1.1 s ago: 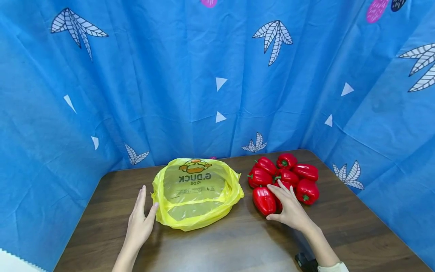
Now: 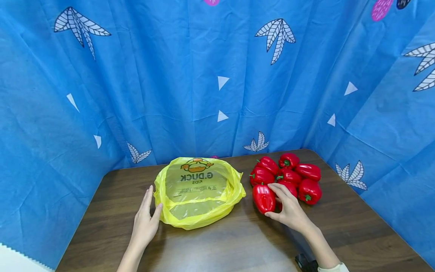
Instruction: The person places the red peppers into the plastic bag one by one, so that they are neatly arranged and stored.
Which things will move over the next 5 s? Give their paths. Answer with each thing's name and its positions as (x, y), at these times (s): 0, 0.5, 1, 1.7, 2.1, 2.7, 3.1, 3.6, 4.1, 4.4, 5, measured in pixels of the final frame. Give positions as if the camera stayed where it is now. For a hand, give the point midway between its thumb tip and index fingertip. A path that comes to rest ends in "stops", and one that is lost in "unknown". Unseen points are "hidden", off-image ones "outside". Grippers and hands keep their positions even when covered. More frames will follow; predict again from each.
red bell pepper: (264, 198) (259, 190) (223, 174) (184, 183) (175, 188) stops
right hand: (267, 202) (261, 193) (226, 174) (184, 182) (173, 187) (173, 187) (190, 188) (266, 182) (290, 189) (289, 193) (288, 197)

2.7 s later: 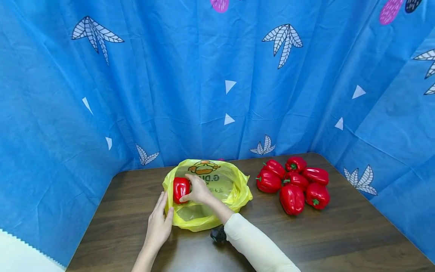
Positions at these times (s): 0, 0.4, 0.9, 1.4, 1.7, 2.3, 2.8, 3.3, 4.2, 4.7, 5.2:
red bell pepper: (292, 199) (292, 199) (292, 199) (292, 199) (293, 199) (291, 198) (289, 195) (251, 177) (202, 182) (200, 187) (199, 186)
right hand: (181, 188) (198, 189) (273, 185) (297, 192) (297, 196) (295, 200) (292, 197) (253, 179) (202, 184) stops

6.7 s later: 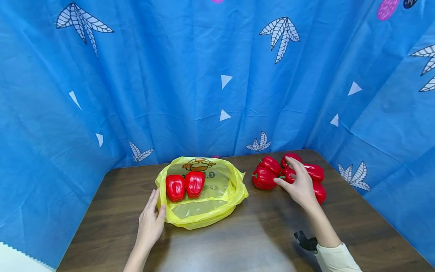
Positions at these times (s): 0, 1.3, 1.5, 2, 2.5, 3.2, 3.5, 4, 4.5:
red bell pepper: (318, 193) (313, 191) (313, 191) (312, 180) (266, 165) (217, 174) (215, 176) (214, 182) (213, 183)
right hand: (282, 169) (319, 186) (319, 186) (314, 176) (267, 162) (215, 171) (213, 174) (211, 180) (212, 181)

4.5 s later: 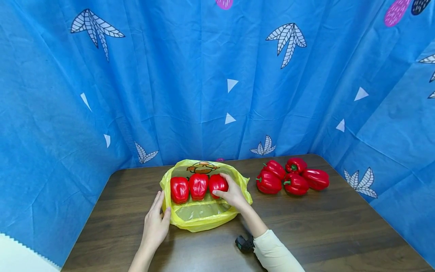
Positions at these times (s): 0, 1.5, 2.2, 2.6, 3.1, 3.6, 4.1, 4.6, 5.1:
red bell pepper: (296, 184) (296, 184) (297, 183) (297, 183) (297, 184) (297, 183) (294, 169) (242, 172) (198, 198)
right hand: (216, 183) (296, 169) (303, 180) (302, 183) (302, 184) (302, 182) (297, 169) (244, 173) (198, 200)

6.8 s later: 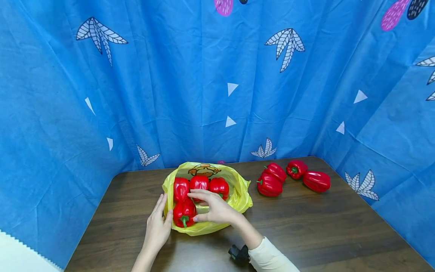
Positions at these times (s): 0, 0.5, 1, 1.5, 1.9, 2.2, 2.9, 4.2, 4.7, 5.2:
red bell pepper: (269, 185) (269, 185) (269, 185) (269, 184) (266, 184) (263, 183) (259, 183) (253, 183) (253, 182) (259, 175)
right hand: (188, 209) (224, 181) (267, 172) (271, 180) (269, 184) (267, 184) (262, 184) (259, 185) (253, 183) (261, 175)

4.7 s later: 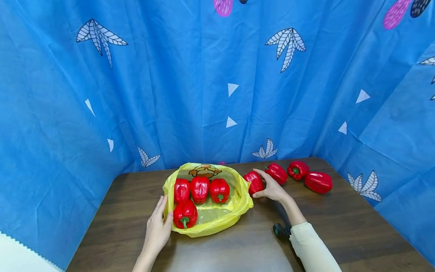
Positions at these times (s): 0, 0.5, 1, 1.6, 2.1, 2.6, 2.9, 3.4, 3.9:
red bell pepper: (254, 183) (260, 176) (227, 184) (208, 205) stops
right hand: (254, 184) (262, 176) (228, 183) (208, 206) (207, 207) (225, 184) (262, 164) (278, 168) (273, 175)

